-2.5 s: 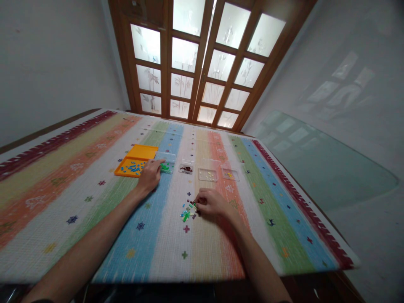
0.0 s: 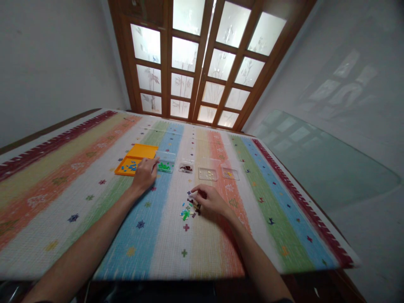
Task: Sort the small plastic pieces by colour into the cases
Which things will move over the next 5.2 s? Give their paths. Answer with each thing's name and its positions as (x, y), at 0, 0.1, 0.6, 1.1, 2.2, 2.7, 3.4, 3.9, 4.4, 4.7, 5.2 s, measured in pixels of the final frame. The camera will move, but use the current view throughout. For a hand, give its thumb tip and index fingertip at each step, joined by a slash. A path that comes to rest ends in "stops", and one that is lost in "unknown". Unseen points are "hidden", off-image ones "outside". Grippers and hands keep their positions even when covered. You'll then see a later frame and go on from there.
left hand: (157, 165)/(162, 160) (161, 168)/(166, 164) (187, 226)/(184, 214) (184, 216)/(184, 213) (156, 165)/(159, 163) (182, 190)/(188, 184) (171, 175)/(174, 174) (158, 165)/(159, 165) (158, 167)/(163, 165) (183, 192)/(185, 189) (187, 196)/(187, 198)
right hand: (193, 197)/(190, 195) (193, 201)/(190, 199) (196, 206)/(191, 207) (195, 206)/(192, 207) (193, 200)/(191, 203) (194, 191)/(194, 195) (191, 209)/(191, 207) (192, 211)/(190, 212) (192, 210)/(190, 211) (191, 196)/(191, 198) (189, 193)/(190, 197)

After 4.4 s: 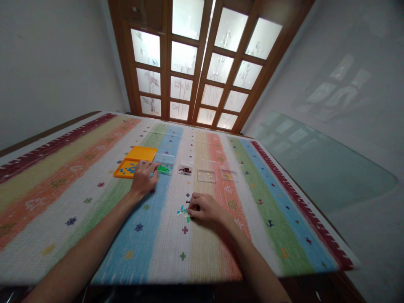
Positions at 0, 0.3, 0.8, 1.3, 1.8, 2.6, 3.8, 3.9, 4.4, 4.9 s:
small green plastic piece: (188, 220) (188, 220) (188, 220) (188, 220) (188, 220) (191, 203) hidden hidden hidden hidden
left hand: (157, 169)/(162, 167) (181, 194)/(184, 191) (186, 198)/(186, 200) (166, 168)/(167, 167) (164, 169)/(168, 168) (187, 207)/(191, 206) (165, 165)/(168, 165) (165, 170)/(169, 169) (180, 211)/(182, 213) (180, 211)/(180, 214)
right hand: (191, 212)/(189, 214) (190, 198)/(189, 200) (188, 195)/(189, 199) (188, 224)/(187, 220) (192, 225)/(186, 219) (193, 208)/(191, 205) (190, 207)/(189, 209) (190, 208)/(188, 209) (190, 214)/(185, 214) (189, 212)/(188, 215)

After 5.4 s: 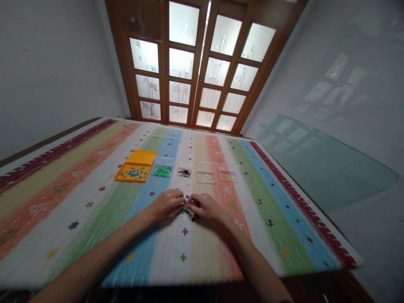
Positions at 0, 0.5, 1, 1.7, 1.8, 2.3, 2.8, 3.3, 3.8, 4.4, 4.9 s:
left hand: (183, 203)/(183, 205) (164, 168)/(164, 169) (174, 188)/(175, 189) (182, 212)/(181, 214) (183, 212)/(181, 214) (174, 179)/(173, 181) (167, 168)/(167, 171) (177, 191)/(180, 193) (182, 208)/(182, 210) (179, 208)/(178, 209) (175, 210)/(173, 211)
right hand: (189, 207)/(188, 208) (189, 204)/(188, 206) (189, 204)/(188, 206) (192, 198)/(193, 201) (192, 198)/(193, 201) (191, 198)/(192, 201) (193, 197)/(194, 200) (194, 198)/(193, 201) stops

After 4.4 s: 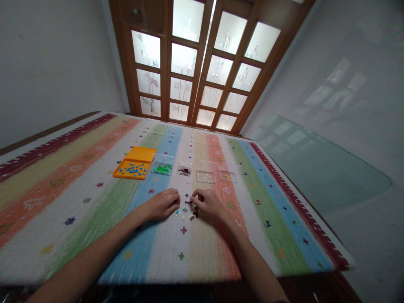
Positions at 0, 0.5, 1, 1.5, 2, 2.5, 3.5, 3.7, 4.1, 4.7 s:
small blue plastic piece: (185, 210) (185, 210) (185, 210) (185, 210) (185, 210) (184, 209) (187, 197) hidden hidden hidden
left hand: (178, 207)/(177, 208) (174, 208)/(172, 209) (151, 173)/(147, 174) (140, 168)/(137, 170) (144, 170)/(144, 170) (174, 214)/(178, 215) (183, 202)/(187, 201) (183, 201)/(189, 200) (182, 200)/(190, 196) (153, 168)/(155, 168)
right hand: (192, 199)/(191, 201) (192, 199)/(191, 202) (191, 199)/(191, 202) (191, 200)/(191, 204) (190, 204)/(188, 206) (188, 211)/(182, 212) (187, 197)/(186, 200) (186, 197)/(186, 200) (187, 197)/(183, 199) (191, 194)/(186, 192)

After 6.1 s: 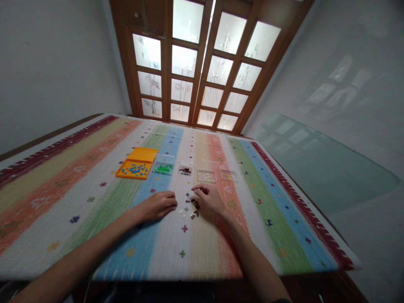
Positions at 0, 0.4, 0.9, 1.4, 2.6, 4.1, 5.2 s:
small blue plastic piece: (176, 205) (146, 167) hidden hidden hidden hidden hidden
small dark brown plastic piece: hidden hidden hidden hidden (193, 202) (189, 180) (187, 180)
left hand: (175, 207)/(176, 209) (148, 170)/(148, 169) (135, 159)/(135, 160) (146, 162)/(143, 170) (185, 201)/(187, 204) (178, 196)/(183, 195) (178, 193)/(180, 188)
right hand: (195, 191)/(190, 191) (195, 191)/(190, 191) (196, 190)/(191, 190) (199, 191)/(194, 191) (196, 202)/(193, 203) (189, 182)/(185, 181) (186, 180)/(185, 182)

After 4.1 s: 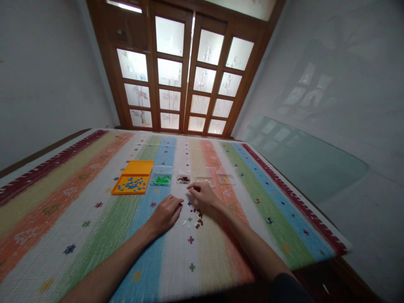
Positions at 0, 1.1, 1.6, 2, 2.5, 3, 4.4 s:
small dark brown plastic piece: (189, 189) (187, 188) (182, 178) hidden hidden hidden hidden
small dark brown plastic piece: hidden hidden hidden (192, 210) (193, 210) (190, 195) hidden
right hand: (190, 191)/(185, 190) (186, 189)/(186, 191) (183, 178)/(181, 179) (196, 202)/(192, 201) (195, 211)/(194, 212) (190, 197)/(189, 197) (194, 211)/(190, 212)

